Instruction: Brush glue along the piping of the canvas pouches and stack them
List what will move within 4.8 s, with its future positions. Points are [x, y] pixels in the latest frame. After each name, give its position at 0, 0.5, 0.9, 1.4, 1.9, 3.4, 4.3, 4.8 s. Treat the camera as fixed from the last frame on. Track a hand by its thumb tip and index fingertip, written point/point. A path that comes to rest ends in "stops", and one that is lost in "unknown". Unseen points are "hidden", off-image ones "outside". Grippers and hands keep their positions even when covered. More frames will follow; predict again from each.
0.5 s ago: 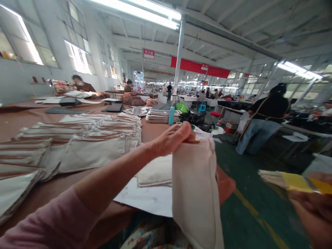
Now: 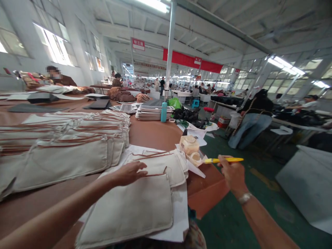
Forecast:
yellow-handled glue brush: [222, 160] [205, 153] [208, 157] [210, 159] [191, 174] [189, 182] [201, 195] [214, 174]
cream canvas pouch with brown trim: [130, 209] [134, 213] [136, 211] [135, 211] [137, 210] [124, 224] [133, 223] [95, 185]
left hand: [151, 174]/[151, 171] [158, 180]/[156, 178] [154, 182]/[152, 184] [134, 196]/[131, 199] [137, 198]/[138, 194] [146, 226]/[152, 217] [148, 227]/[138, 207] [100, 162]/[94, 164]
right hand: [214, 154]/[215, 159] [201, 150]/[203, 154] [208, 154]/[208, 158] [207, 157]/[208, 161] [189, 167]/[191, 170] [182, 178]/[184, 183] [189, 189]/[190, 192] unknown

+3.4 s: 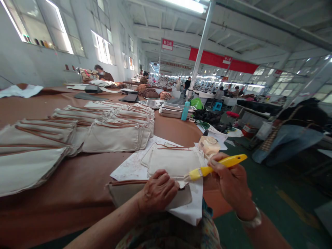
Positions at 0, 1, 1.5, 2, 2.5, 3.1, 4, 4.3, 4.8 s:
yellow-handled glue brush: [216, 167] [228, 176] [238, 169] [244, 165] [223, 152] [234, 160] [261, 184] [281, 202] [244, 191]
cream canvas pouch with brown trim: [148, 194] [153, 196] [127, 159] [105, 142] stops
cream canvas pouch with brown trim: [174, 162] [174, 162] [174, 162] [177, 159] [180, 161] [182, 166] [173, 184] [174, 193] [173, 190]
left hand: [176, 191]/[179, 188] [175, 194]/[167, 179] [142, 140]/[137, 140] [178, 149]/[179, 147] [187, 148]/[185, 150] [188, 159]/[188, 158] [173, 177]/[170, 178] [175, 188]/[172, 189] [180, 183]/[183, 180]
right hand: [210, 162]/[211, 167] [218, 169]/[217, 174] unknown

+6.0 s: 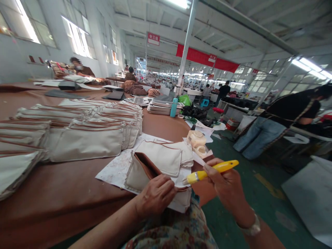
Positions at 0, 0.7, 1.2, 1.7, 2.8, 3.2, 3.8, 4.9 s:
yellow-handled glue brush: [210, 172] [208, 172] [220, 186] [243, 180] [217, 151] [221, 150] [215, 156] [222, 180]
cream canvas pouch with brown trim: [158, 183] [157, 184] [159, 188] [162, 177] [149, 169] [157, 174] [160, 185] [158, 181]
left hand: [175, 193]/[176, 193] [171, 201]/[173, 199] [144, 165]/[135, 163] [163, 153]/[156, 161] [168, 157]/[165, 151] [173, 154]/[174, 157] [175, 161]/[177, 162] [178, 176]/[176, 177]
right hand: [206, 165]/[206, 171] [202, 166]/[202, 172] [219, 176]/[219, 179] [244, 172]/[243, 178] [214, 146]/[214, 151] [219, 146]/[217, 150] [210, 150]/[207, 155] [215, 177]/[211, 179]

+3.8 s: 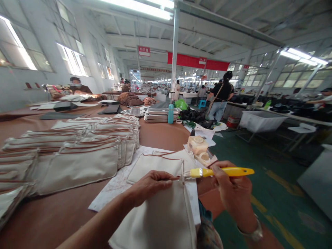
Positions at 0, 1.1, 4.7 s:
yellow-handled glue brush: [219, 172] [233, 216] [216, 216]
cream canvas pouch with brown trim: [158, 218] [155, 214] [119, 225]
left hand: [173, 183]/[178, 181] [179, 203]/[177, 204] [132, 197]/[136, 206]
right hand: [212, 166]/[210, 171] [223, 210]/[218, 215] [200, 196]/[198, 197]

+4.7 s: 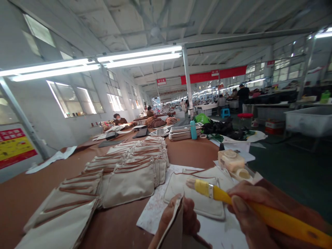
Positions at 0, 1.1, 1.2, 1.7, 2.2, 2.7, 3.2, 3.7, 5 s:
yellow-handled glue brush: [254, 211] [252, 207] [251, 204] [232, 199] [237, 209] [240, 212] [240, 213] [241, 214] [258, 190]
cream canvas pouch with brown trim: [174, 227] [212, 242] [211, 244] outside outside outside outside outside [127, 188]
left hand: [180, 203]/[183, 215] [210, 225]/[201, 184] [208, 230]/[199, 182] [209, 247]/[205, 186] outside/[211, 190] outside/[214, 192] outside/[207, 189] outside/[205, 188] [158, 166]/[157, 166]
right hand: [237, 196]/[236, 197] [233, 205]/[237, 193] [232, 203]/[236, 191] [223, 207]/[226, 193] [223, 215]/[228, 201] [225, 215]/[231, 200] unknown

